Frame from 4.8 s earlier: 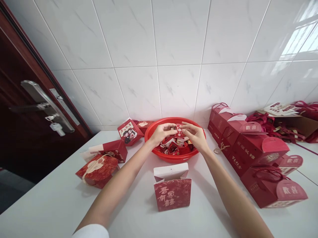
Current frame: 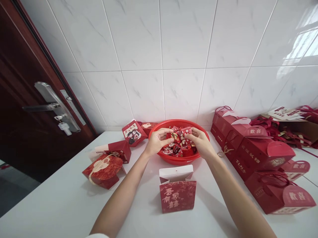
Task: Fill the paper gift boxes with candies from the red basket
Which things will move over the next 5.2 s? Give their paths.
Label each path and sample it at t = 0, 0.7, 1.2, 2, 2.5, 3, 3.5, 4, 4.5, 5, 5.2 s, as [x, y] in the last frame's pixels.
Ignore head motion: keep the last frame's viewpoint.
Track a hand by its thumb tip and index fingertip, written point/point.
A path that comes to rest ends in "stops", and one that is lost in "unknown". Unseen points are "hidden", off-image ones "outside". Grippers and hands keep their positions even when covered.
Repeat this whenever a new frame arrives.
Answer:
red paper gift box with gold characters: [177, 191] [177, 191] [177, 191] [177, 191] [177, 191] [177, 191] [177, 191] [177, 191] [177, 180] stops
bunch of red candy packets: [187, 134] [186, 133] [190, 130] [192, 131] [211, 127] [213, 127] [211, 128] [209, 132] [199, 140] [181, 149] [179, 153]
left hand: [175, 141]/[174, 133] [178, 141]/[175, 136] [180, 141]/[178, 138] [174, 137]/[173, 131] [167, 148]/[172, 149] [166, 151]/[167, 147] [175, 138]/[172, 133] [175, 174]/[174, 176] [174, 166]/[176, 165] [172, 175]/[173, 155] [172, 175]/[174, 157]
right hand: [184, 134]/[184, 133] [184, 133]/[184, 133] [188, 129]/[187, 128] [189, 131]/[189, 130] [209, 127]/[208, 126] [210, 128]/[210, 128] [207, 128]/[207, 128] [206, 133]/[207, 134] [197, 142]/[196, 138] [181, 153]/[191, 154] [180, 156]/[186, 158]

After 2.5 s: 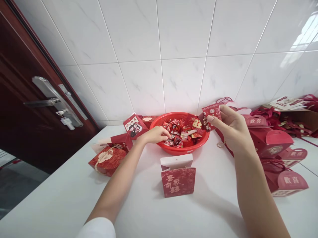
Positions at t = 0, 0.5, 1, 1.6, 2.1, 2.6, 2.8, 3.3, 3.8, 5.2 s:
red paper gift box with gold characters: [178, 178] [178, 178] [178, 178] [178, 178] [177, 168] [176, 167] [176, 167] [175, 167] [175, 166] [174, 161]
bunch of red candy packets: [210, 116] [211, 116] [210, 117] [207, 121] [198, 128] [180, 139] [178, 143] [179, 141] hidden hidden
left hand: [167, 139]/[172, 140] [166, 143]/[167, 139] [175, 129]/[172, 124] [175, 162]/[173, 163] [174, 155]/[176, 154] [172, 163]/[173, 145] [172, 163]/[174, 147] [172, 163]/[174, 148] [172, 159]/[175, 148] [169, 150]/[169, 149]
right hand: [207, 116]/[207, 115] [208, 117]/[209, 117] [206, 117]/[206, 117] [204, 122]/[206, 122] [196, 130]/[194, 128] [181, 142]/[190, 143] [180, 146]/[185, 147] [178, 144]/[186, 146] [178, 144]/[174, 142] [184, 149]/[184, 152]

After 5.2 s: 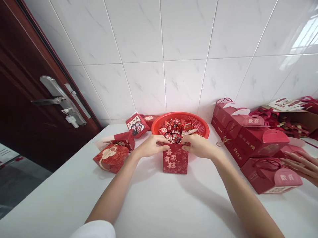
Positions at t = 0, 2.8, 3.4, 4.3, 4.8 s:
cream and red cartoon couple gift box: [118, 141] [123, 141] [174, 163] [178, 174] [176, 174]
left hand: [170, 148]/[171, 147] [113, 135]/[113, 131] [162, 146]/[171, 146] [177, 156]/[181, 155] [175, 138]/[177, 137]

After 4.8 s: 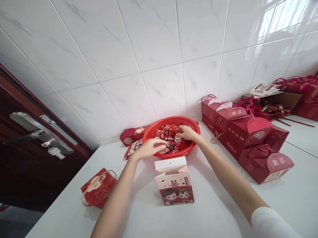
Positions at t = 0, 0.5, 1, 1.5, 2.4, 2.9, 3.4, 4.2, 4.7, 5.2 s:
left hand: [166, 148]/[169, 146] [170, 157]/[172, 138] [170, 151]/[171, 145] [166, 137]/[166, 136] [176, 138]/[175, 133] [168, 136]/[173, 134] [169, 137]/[172, 134] [173, 143]/[172, 138] [171, 144]/[171, 139] [168, 140]/[171, 137]
right hand: [177, 136]/[176, 133] [178, 152]/[177, 143] [179, 146]/[178, 143] [179, 134]/[180, 130] [179, 129]/[182, 126] [179, 129]/[179, 127] stops

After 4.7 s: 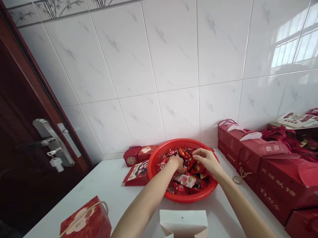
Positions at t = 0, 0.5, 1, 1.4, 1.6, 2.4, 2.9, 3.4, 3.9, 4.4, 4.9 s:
red candy packet with yellow lettering: hidden hidden hidden hidden hidden [194, 158] [194, 157] [195, 155] [196, 163] [195, 168] [195, 170]
left hand: [182, 174]/[181, 167] [179, 167]/[182, 164] [178, 156]/[183, 150] [185, 155]/[187, 146] [187, 155]/[188, 148] [173, 161]/[178, 160] [177, 173]/[174, 167] [184, 161]/[186, 155] [187, 152]/[187, 152] [179, 150]/[183, 143] [178, 150]/[181, 141]
right hand: [194, 156]/[193, 156] [194, 156]/[193, 156] [194, 156]/[193, 155] [190, 156]/[191, 150] [188, 166]/[188, 152] [200, 153]/[197, 150] [200, 152]/[198, 149] [200, 150]/[199, 148] [197, 153]/[196, 150] [195, 158]/[192, 156] [195, 161]/[192, 156]

